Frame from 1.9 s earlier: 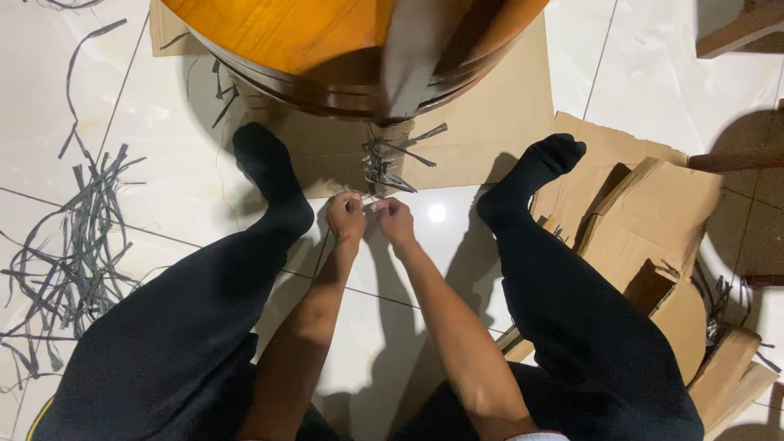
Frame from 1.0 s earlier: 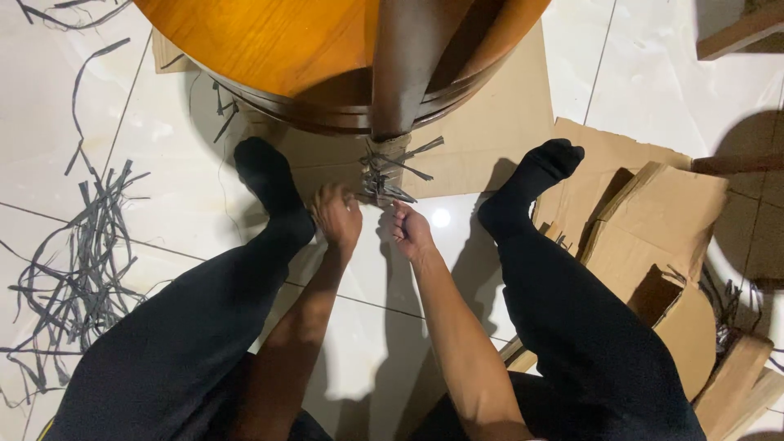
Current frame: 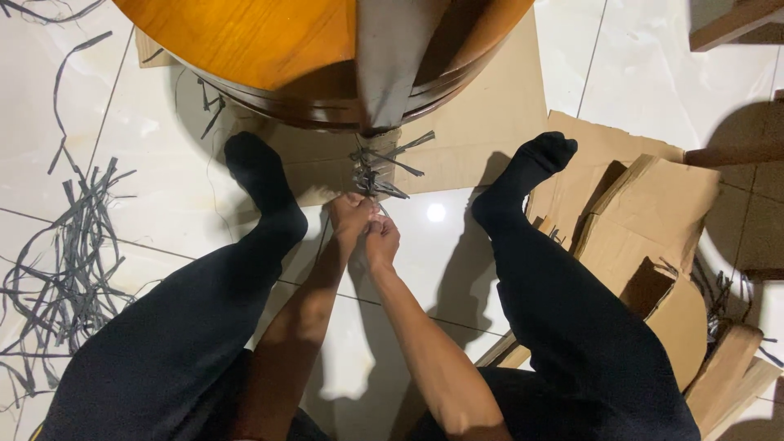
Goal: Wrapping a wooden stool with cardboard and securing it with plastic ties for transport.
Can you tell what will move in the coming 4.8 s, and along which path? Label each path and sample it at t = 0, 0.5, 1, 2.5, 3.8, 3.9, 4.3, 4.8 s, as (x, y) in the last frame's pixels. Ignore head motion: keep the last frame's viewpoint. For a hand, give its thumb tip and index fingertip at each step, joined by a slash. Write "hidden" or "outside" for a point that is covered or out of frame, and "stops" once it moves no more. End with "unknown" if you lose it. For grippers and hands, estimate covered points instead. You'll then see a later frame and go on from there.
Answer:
right hand: (373, 217)/(368, 220) (377, 214)/(371, 219) (380, 210)/(381, 210) (380, 212)/(374, 215) (385, 211)/(382, 210) (377, 212)/(374, 218) (371, 217)/(367, 226) (374, 213)/(374, 219)

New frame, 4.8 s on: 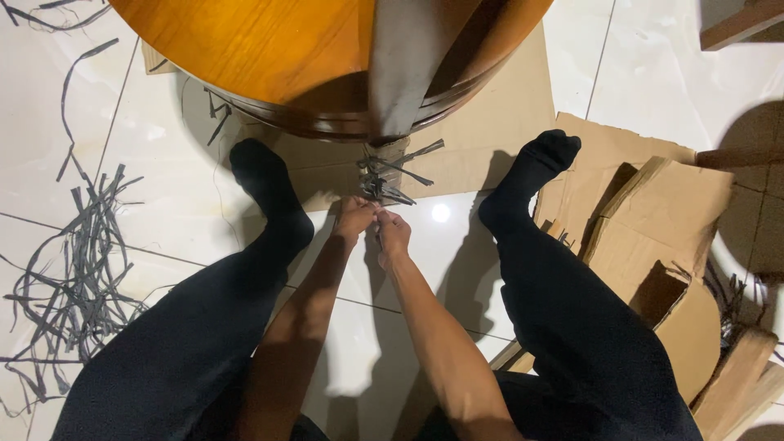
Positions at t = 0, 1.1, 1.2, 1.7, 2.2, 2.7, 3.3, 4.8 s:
black plastic tie: (379, 208) (378, 205) (378, 204) (376, 203) (390, 181) stops
left hand: (373, 204)/(370, 207) (376, 205)/(372, 207) (371, 204)/(370, 206) (360, 197)/(357, 203) (371, 210)/(366, 202) (313, 288)/(338, 266) (281, 255)/(299, 235) (223, 64)/(205, 24)
right hand: (379, 209)/(379, 215) (382, 204)/(378, 208) (382, 203)/(378, 206) (392, 206)/(389, 208) (375, 220)/(368, 224) (447, 213)/(440, 206) (514, 187)/(507, 179) (469, 58)/(486, 31)

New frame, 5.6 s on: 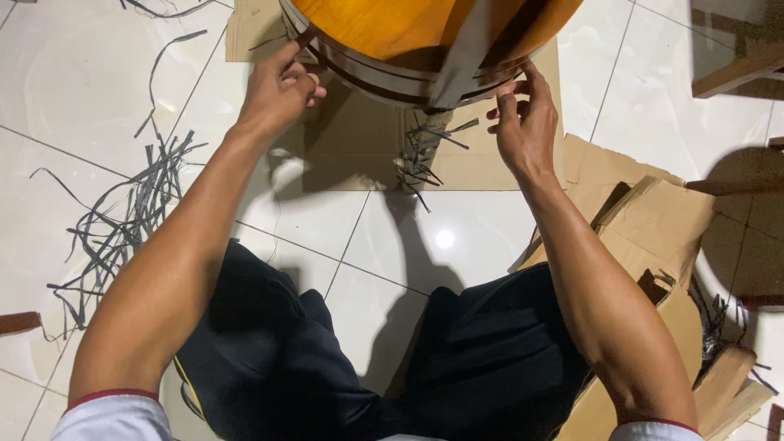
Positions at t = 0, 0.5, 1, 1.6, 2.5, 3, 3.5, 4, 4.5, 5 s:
round wooden stool with backrest: (423, 49) (423, 49) (423, 49) (423, 49) (423, 49) (423, 49) (427, 62) (432, 59) (436, 41) (444, 38)
left hand: (308, 83)/(295, 42) (302, 82)/(291, 42) (299, 85)/(290, 43) (298, 83)/(291, 40) (298, 84)/(288, 40) (302, 87)/(294, 42) (319, 33)/(321, 34) (354, 25)/(356, 44) (379, 29)/(363, 51) (385, 38)/(371, 47)
right hand: (503, 88)/(524, 59) (498, 98)/(524, 56) (508, 96)/(547, 64) (518, 93)/(547, 67) (510, 95)/(532, 70) (507, 95)/(526, 74) (536, 60)/(500, 92) (555, 56)/(522, 93) (580, 38)/(541, 73) (595, 29)/(517, 42)

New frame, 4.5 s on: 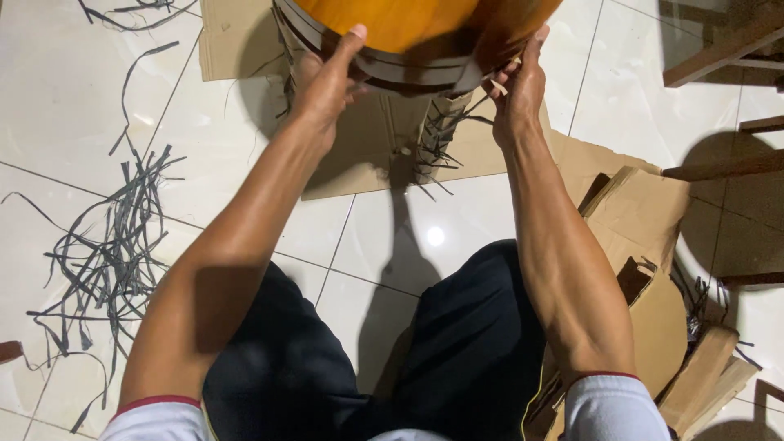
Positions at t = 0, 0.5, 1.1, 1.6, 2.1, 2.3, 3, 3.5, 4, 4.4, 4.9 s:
round wooden stool with backrest: (413, 43) (420, 40) (431, 36) (434, 32) (432, 18) (443, 15) (447, 24) (451, 19) (454, 17) (458, 4) outside
large flat cardboard sheet: (377, 125) (377, 125) (377, 125) (377, 125) (377, 125) (377, 125) (377, 125) (377, 125) (370, 94) (371, 96) (358, 92)
left hand: (357, 34)/(342, 56) (363, 42)/(350, 52) (327, 5)/(307, 15) (338, 1)/(343, 15) outside/(355, 23) (378, 11)/(356, 36) (387, 20)/(341, 33) (343, 202)/(343, 201) (367, 195)/(369, 201) (374, 202)/(370, 199) (355, 202)/(352, 204)
right hand: (549, 38)/(515, 72) (562, 29)/(491, 44) (529, 53)/(482, 58) (540, 44)/(481, 36) (567, 14)/(524, 10) (574, 24)/(531, 25) (569, 35)/(522, 36) (549, 58)/(535, 45) (552, 63)/(539, 53) (554, 67)/(540, 65) (555, 64)/(538, 56)

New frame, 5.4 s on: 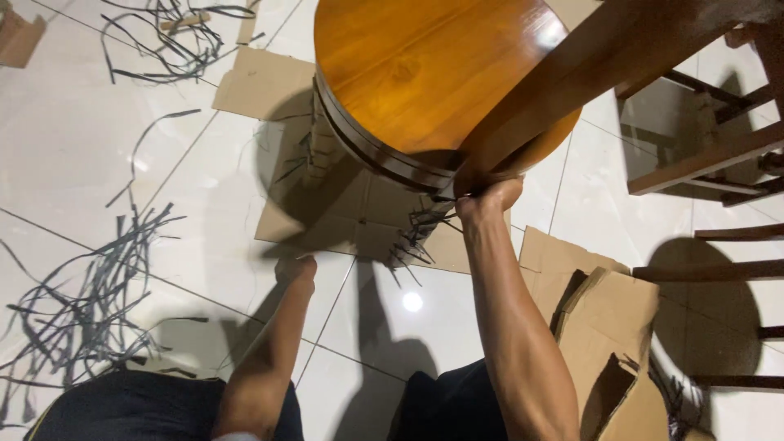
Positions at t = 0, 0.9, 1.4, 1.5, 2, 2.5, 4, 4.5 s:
round wooden stool with backrest: (443, 86) (438, 63) (426, 50) (425, 48) (417, 54) (422, 61) (469, 108) (452, 99)
large flat cardboard sheet: (374, 190) (374, 190) (374, 190) (374, 190) (374, 190) (374, 190) (374, 190) (340, 205)
left hand: (301, 254)/(292, 256) (358, 82)/(310, 91) (368, 70)/(315, 91) (364, 78)/(315, 98) (367, 66)/(317, 81) (367, 72)/(329, 76) (426, 198)/(383, 178) (268, 212)/(237, 201)
right hand: (526, 153)/(500, 144) (512, 126)/(499, 124) (519, 107)/(507, 106) (517, 103)/(505, 104) (515, 96)/(499, 94) (510, 122)/(498, 115) (577, 116)/(570, 120) (461, 156)/(487, 174)

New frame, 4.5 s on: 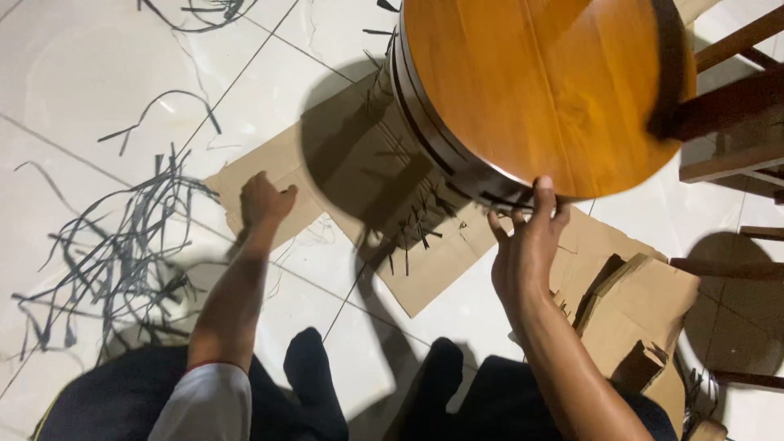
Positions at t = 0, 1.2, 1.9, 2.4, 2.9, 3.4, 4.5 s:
round wooden stool with backrest: (539, 98) (577, 109) (596, 122) (588, 132) (582, 147) (585, 147) (595, 124)
large flat cardboard sheet: (374, 190) (420, 223) (460, 260) stops
left hand: (295, 186)/(263, 171) (340, 300)/(324, 295) (485, 44)/(452, 36) (482, 59)/(456, 42) (480, 131)/(449, 106) (487, 142)/(425, 124) (521, 109)/(494, 35)
right hand: (546, 170)/(559, 186) (704, 178)/(673, 169) (685, 198)/(640, 206) (688, 201)/(648, 206) (718, 210)/(667, 189) (720, 208)/(671, 192) (624, 203)/(651, 162)

